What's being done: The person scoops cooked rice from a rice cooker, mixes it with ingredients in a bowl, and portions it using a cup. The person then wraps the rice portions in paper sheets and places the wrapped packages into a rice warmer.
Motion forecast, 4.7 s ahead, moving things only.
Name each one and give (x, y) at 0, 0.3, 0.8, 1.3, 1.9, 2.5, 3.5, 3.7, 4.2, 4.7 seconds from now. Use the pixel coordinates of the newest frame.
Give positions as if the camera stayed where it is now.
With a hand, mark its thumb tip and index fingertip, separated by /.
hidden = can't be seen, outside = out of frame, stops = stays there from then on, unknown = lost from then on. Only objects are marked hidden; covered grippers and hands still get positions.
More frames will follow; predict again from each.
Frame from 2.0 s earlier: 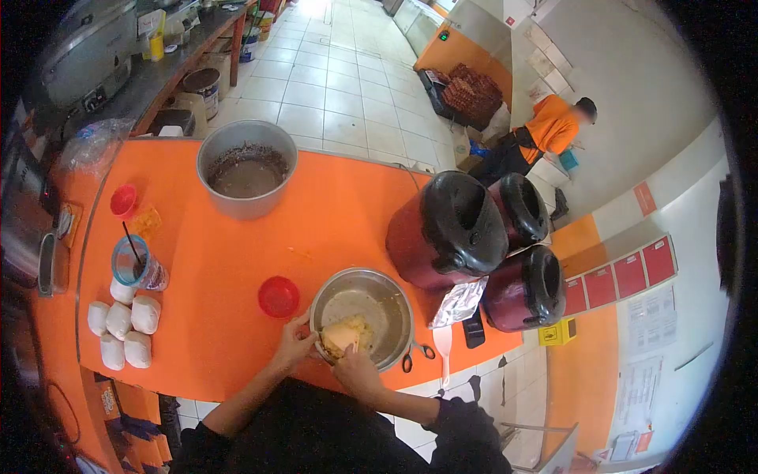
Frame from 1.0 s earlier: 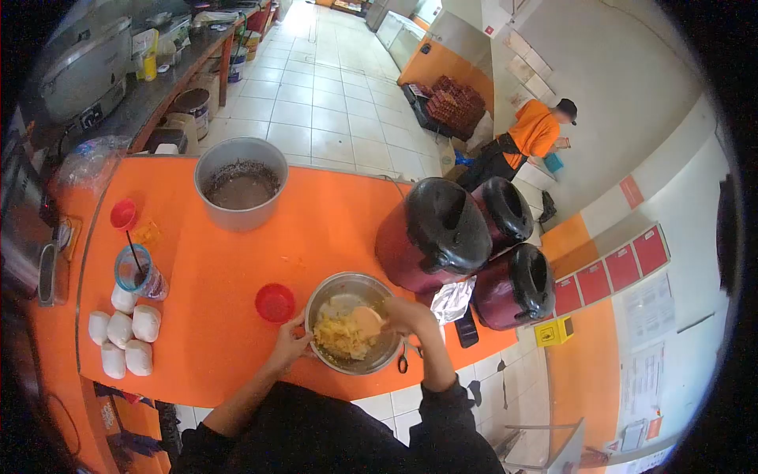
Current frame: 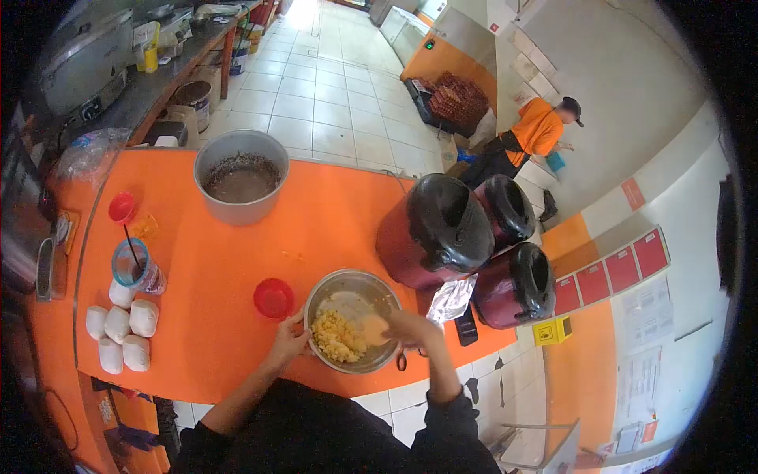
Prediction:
steel mixing bowl: (353, 320) (357, 319) (359, 323) (357, 322) (345, 339) stops
peach rice paddle: (375, 329) (357, 339) (336, 351) (348, 336) (339, 342) (325, 358) (330, 352) (333, 346) (362, 345) (367, 327)
red portioning cup: (274, 299) (274, 299) (274, 299) (274, 299) (274, 299) (274, 299) (278, 308) (287, 303) (290, 304) (331, 330)
yellow seasoned rice portion: (339, 335) (339, 336) (338, 327) (336, 331) (328, 351) (309, 365) (314, 356) (321, 354) (333, 345) (342, 334)
left hand: (311, 333)/(310, 308) (315, 334)/(313, 311) (317, 336)/(317, 314) (317, 337)/(315, 315) (303, 338)/(303, 315) (285, 335)/(252, 288) (298, 328)/(262, 307) (307, 324)/(266, 300) (309, 322)/(273, 291) (345, 359)/(333, 310)
right hand: (380, 336)/(383, 334) (366, 359)/(370, 358) (344, 362)/(352, 362) (364, 336)/(364, 331) (347, 343)/(347, 342) (338, 376)/(341, 374) (339, 360)/(344, 361) (342, 355)/(343, 354) (374, 343)/(373, 344) (385, 332)/(393, 336)

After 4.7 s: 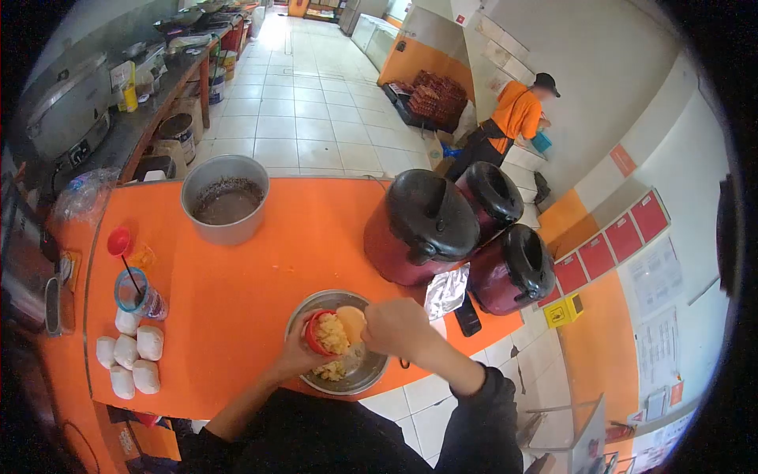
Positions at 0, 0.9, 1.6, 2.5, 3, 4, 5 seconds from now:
peach rice paddle: (353, 324) (330, 360) (336, 374) (338, 357) (366, 330) (371, 322) (336, 336)
red portioning cup: (323, 333) (295, 313) (294, 307) (320, 300) (305, 313) (317, 327) (315, 332)
yellow seasoned rice portion: (332, 334) (295, 313) (293, 306) (320, 302) (306, 316) (323, 327) (324, 337)
left hand: (340, 359)/(322, 313) (309, 334)/(279, 299) (308, 325)/(277, 293) (339, 324)/(298, 287) (316, 337)/(289, 295) (304, 339)/(314, 310) (309, 333)/(315, 316)
right hand: (371, 326)/(380, 330) (341, 359)/(344, 361) (351, 371)/(358, 369) (351, 358)/(355, 361) (385, 341)/(379, 341) (390, 359)/(385, 351) (361, 358)/(354, 363)

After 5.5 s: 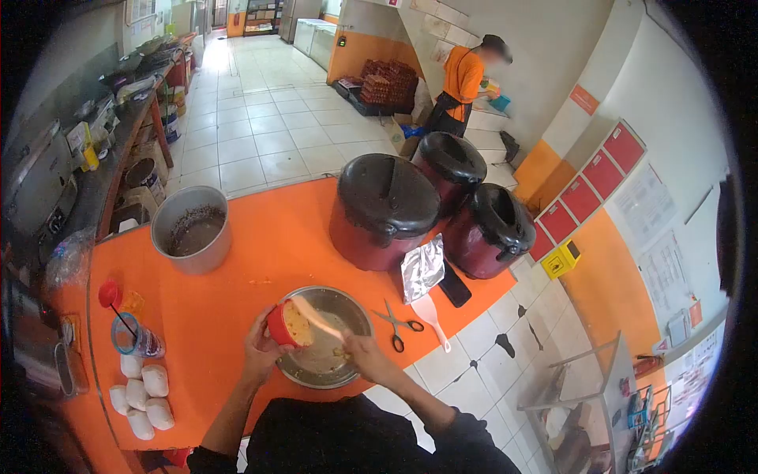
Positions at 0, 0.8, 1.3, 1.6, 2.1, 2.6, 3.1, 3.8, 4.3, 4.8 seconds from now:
peach rice paddle: (317, 320) (315, 331) (322, 319) (325, 314) (320, 366) (319, 368) (342, 339) (310, 342) (340, 342) (335, 347)
red portioning cup: (289, 325) (282, 337) (249, 332) (254, 336) (263, 328) (275, 316) (271, 328) (289, 349) (267, 361) (252, 379)
yellow seasoned rice portion: (297, 324) (287, 334) (249, 325) (252, 330) (261, 324) (273, 309) (270, 322) (295, 345) (266, 359) (252, 378)
left hand: (295, 346)/(273, 305) (304, 355)/(272, 336) (269, 344)/(230, 324) (264, 347)/(246, 337) (268, 340)/(261, 332) (282, 331)/(268, 317) (285, 342)/(262, 326) (311, 367)/(273, 333) (287, 376)/(246, 357) (271, 391)/(229, 380)
right hand: (338, 337)/(337, 358) (335, 347)/(332, 367) (340, 348)/(346, 348) (328, 332)/(333, 333) (324, 369)/(333, 364) (327, 361)/(343, 365) (361, 338)/(364, 348) (342, 392)/(339, 373) (348, 363)/(359, 359) (349, 382)/(353, 372)

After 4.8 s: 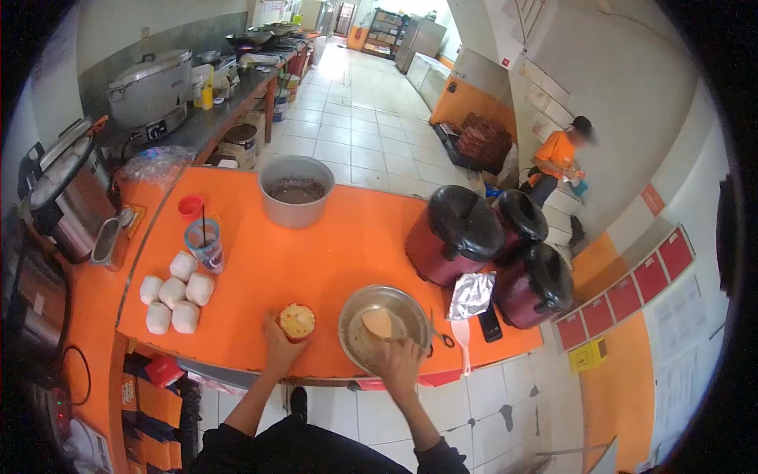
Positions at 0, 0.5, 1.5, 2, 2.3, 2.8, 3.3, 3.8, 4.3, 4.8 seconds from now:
plastic pack of wrapping papers: hidden hidden hidden hidden hidden (91, 327) (71, 324) (87, 316) (93, 318) (91, 322)
left hand: (307, 339)/(275, 314) (125, 394)/(98, 394) unknown
right hand: (383, 353)/(390, 345) (286, 389)/(284, 381) unknown

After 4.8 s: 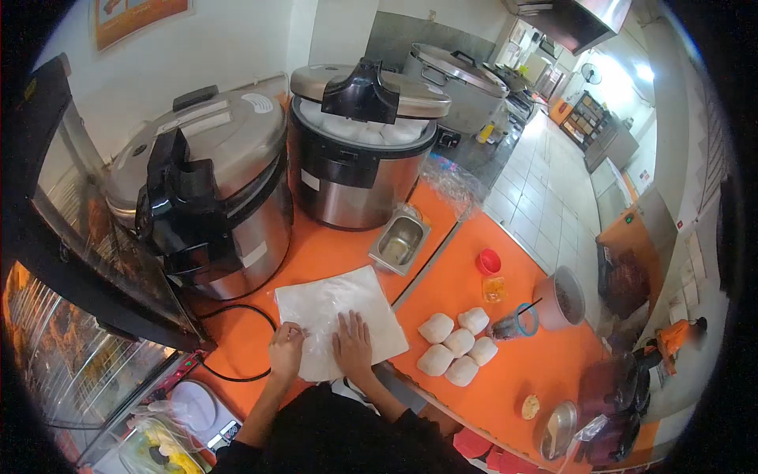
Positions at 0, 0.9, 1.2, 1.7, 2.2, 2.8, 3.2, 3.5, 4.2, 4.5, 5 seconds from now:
red portioning cup: (528, 408) (528, 408) (528, 408) (528, 408) (528, 408) (525, 409) (532, 427) (545, 412) (513, 393) (507, 391) (555, 421)
yellow seasoned rice portion: (531, 408) (531, 408) (531, 408) (531, 408) (531, 408) (542, 410) (565, 425) (590, 410) (602, 410) (608, 410) (619, 410)
white wrapping paper sheet: hidden hidden (302, 338) (301, 338) (469, 350) (599, 379) (550, 367) (523, 387) (512, 389) stops
left hand: (303, 340)/(302, 337) (282, 341)/(278, 341) (266, 341)/(265, 340) (241, 366)/(234, 355) (462, 420)/(491, 402) (589, 390)/(602, 382) (528, 396)/(541, 391) (508, 424)/(520, 411) (495, 414)/(499, 378) unknown
right hand: (336, 335)/(344, 315) (338, 333)/(346, 315) (337, 332)/(347, 313) (341, 324)/(351, 305) (468, 418)/(472, 385) (513, 415)/(539, 415) (525, 430)/(547, 418) (542, 421)/(561, 404) (514, 405)/(527, 383) (507, 400)/(522, 382) (558, 420)/(576, 414)

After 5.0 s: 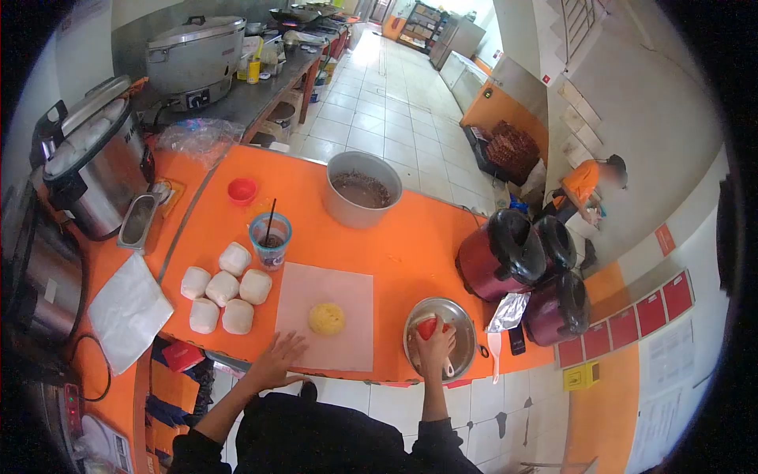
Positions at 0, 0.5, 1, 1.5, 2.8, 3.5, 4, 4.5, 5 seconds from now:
white wrapping paper sheet: (324, 318) (326, 339) (328, 335) (323, 335) (317, 339) (329, 341) (324, 345) (330, 345) (324, 339)
left hand: (303, 377)/(304, 341) (284, 388)/(299, 371) (286, 341)/(282, 328) (323, 383)/(331, 363) (331, 370)/(340, 355) (335, 355)/(332, 330) (312, 357)/(315, 352) (334, 356)/(335, 347) (334, 347)/(327, 320)
right hand: (420, 331)/(442, 315) (357, 396)/(354, 380) (359, 361)/(362, 359) (340, 315)/(348, 303) (352, 356)/(355, 345) (341, 362)/(338, 353) (328, 341)/(336, 332) (341, 370)/(340, 354) (342, 357)/(344, 346)

